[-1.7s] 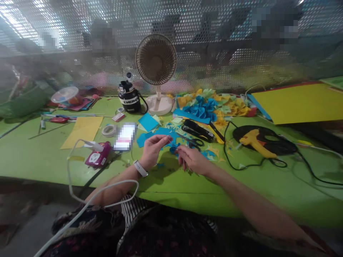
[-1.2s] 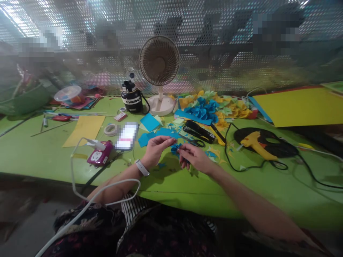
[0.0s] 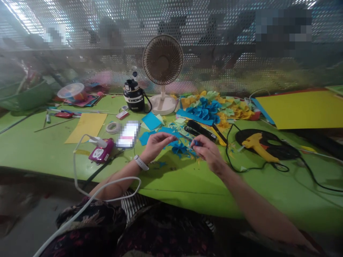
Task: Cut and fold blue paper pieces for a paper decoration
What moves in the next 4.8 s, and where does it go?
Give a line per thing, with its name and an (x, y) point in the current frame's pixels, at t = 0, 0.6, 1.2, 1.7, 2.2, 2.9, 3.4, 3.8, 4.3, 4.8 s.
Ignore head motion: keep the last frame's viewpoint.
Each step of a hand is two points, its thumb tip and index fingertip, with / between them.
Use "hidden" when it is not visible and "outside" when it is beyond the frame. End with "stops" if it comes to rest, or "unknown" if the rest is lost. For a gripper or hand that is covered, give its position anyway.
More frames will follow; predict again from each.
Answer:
small dark blue craft knife: (197, 143) (191, 154) (199, 139) (191, 139) (185, 145) (184, 147) (186, 148) (182, 145) (186, 149) (184, 146)
left hand: (174, 137)/(173, 138) (181, 149)/(181, 149) (184, 148)/(184, 150) (181, 143)/(180, 145) (180, 144)/(180, 143) (180, 144)/(178, 145) (178, 141)/(175, 144) (178, 143)/(175, 142) (177, 143)/(173, 145) (178, 143)/(176, 145)
right hand: (191, 146)/(190, 146) (180, 160)/(184, 163) (190, 139)/(193, 143) (191, 137)/(188, 145) (183, 145)/(187, 155) (182, 148)/(186, 158) (180, 149)/(179, 146) (182, 148)/(177, 147) (179, 151)/(177, 146) (183, 148)/(178, 149)

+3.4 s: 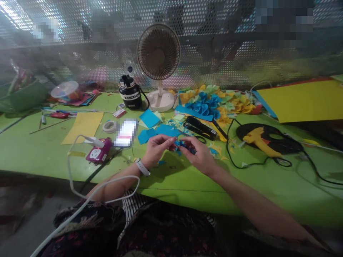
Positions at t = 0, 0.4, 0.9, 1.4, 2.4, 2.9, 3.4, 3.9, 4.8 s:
small dark blue craft knife: (185, 146) (181, 142) (185, 146) (183, 144) (188, 147) (188, 145) (186, 144) (181, 141) (188, 137)
left hand: (176, 139)/(174, 142) (176, 141)/(173, 140) (176, 141)/(171, 143) (177, 142)/(175, 143) (176, 140)/(173, 142) (176, 141)/(173, 142) (176, 140)/(173, 141) (176, 140)/(173, 141) (166, 129)/(163, 132)
right hand: (179, 147)/(178, 144) (181, 146)/(176, 145) (178, 149)/(175, 144) (181, 146)/(176, 148) (180, 147)/(179, 143) (181, 146)/(179, 143) (181, 146)/(179, 142) (183, 145)/(179, 145) (190, 138)/(188, 142)

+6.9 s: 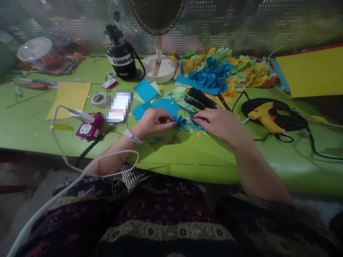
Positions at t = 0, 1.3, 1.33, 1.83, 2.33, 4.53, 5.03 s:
small blue paper flower: (181, 122) (181, 114) (181, 114) (182, 113) (180, 113) (177, 112) (176, 111)
yellow hot glue gun: (265, 116) (265, 116) (265, 116) (265, 116) (266, 112) (205, 119) (206, 119)
left hand: (177, 124)/(172, 123) (178, 118)/(177, 119) (178, 118)/(176, 118) (180, 117)/(173, 117) (180, 116)/(172, 117) (177, 116)/(169, 113) (178, 117)/(169, 115)
right hand: (194, 119)/(191, 121) (187, 115)/(186, 116) (187, 115)/(187, 117) (191, 108)/(190, 112) (259, 118)/(273, 116) (194, 125)/(193, 123) (193, 125)/(192, 124)

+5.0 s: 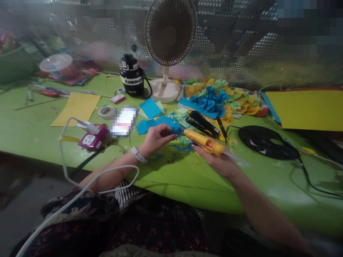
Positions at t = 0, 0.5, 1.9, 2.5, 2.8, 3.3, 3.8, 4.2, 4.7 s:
yellow hot glue gun: (205, 142) (205, 142) (213, 143) (259, 142) (269, 142) (246, 143) (249, 131) (261, 134) (259, 139)
left hand: (179, 138)/(171, 134) (180, 138)/(171, 136) (178, 134)/(170, 133) (175, 129)/(168, 128) (175, 128)/(167, 127) (175, 130)/(168, 129) stops
right hand: (193, 146)/(192, 145) (192, 146)/(192, 144) (197, 145)/(196, 144) (251, 147)/(263, 143) (258, 144)/(274, 141) (243, 153)/(249, 142) (243, 137)/(253, 128) (253, 137)/(265, 135) (251, 144)/(256, 139)

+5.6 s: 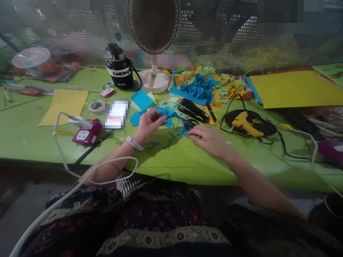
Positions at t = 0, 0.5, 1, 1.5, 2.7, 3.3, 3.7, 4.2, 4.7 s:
small blue paper flower: (168, 114) (168, 114) (172, 118) (174, 118) (177, 124) stops
left hand: (170, 117)/(161, 117) (169, 116)/(161, 117) (174, 122)/(165, 121) (175, 126)/(167, 121) (178, 126)/(173, 128) (178, 129)/(176, 129) (176, 128)/(175, 128) stops
right hand: (189, 135)/(186, 137) (172, 140)/(170, 143) (180, 126)/(175, 127) (183, 125)/(183, 123) (181, 129)/(181, 128) (183, 129)/(180, 129) (184, 127)/(181, 126) stops

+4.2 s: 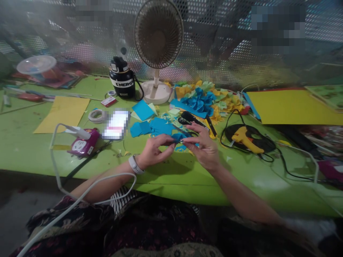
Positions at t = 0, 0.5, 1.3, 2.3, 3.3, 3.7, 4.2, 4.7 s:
right hand: (185, 142)/(182, 141) (186, 142)/(182, 141) (186, 142)/(182, 140) (184, 142)/(182, 141) (183, 143)/(183, 137) (184, 141)/(183, 138) (185, 141)/(182, 139) (184, 143)/(187, 133)

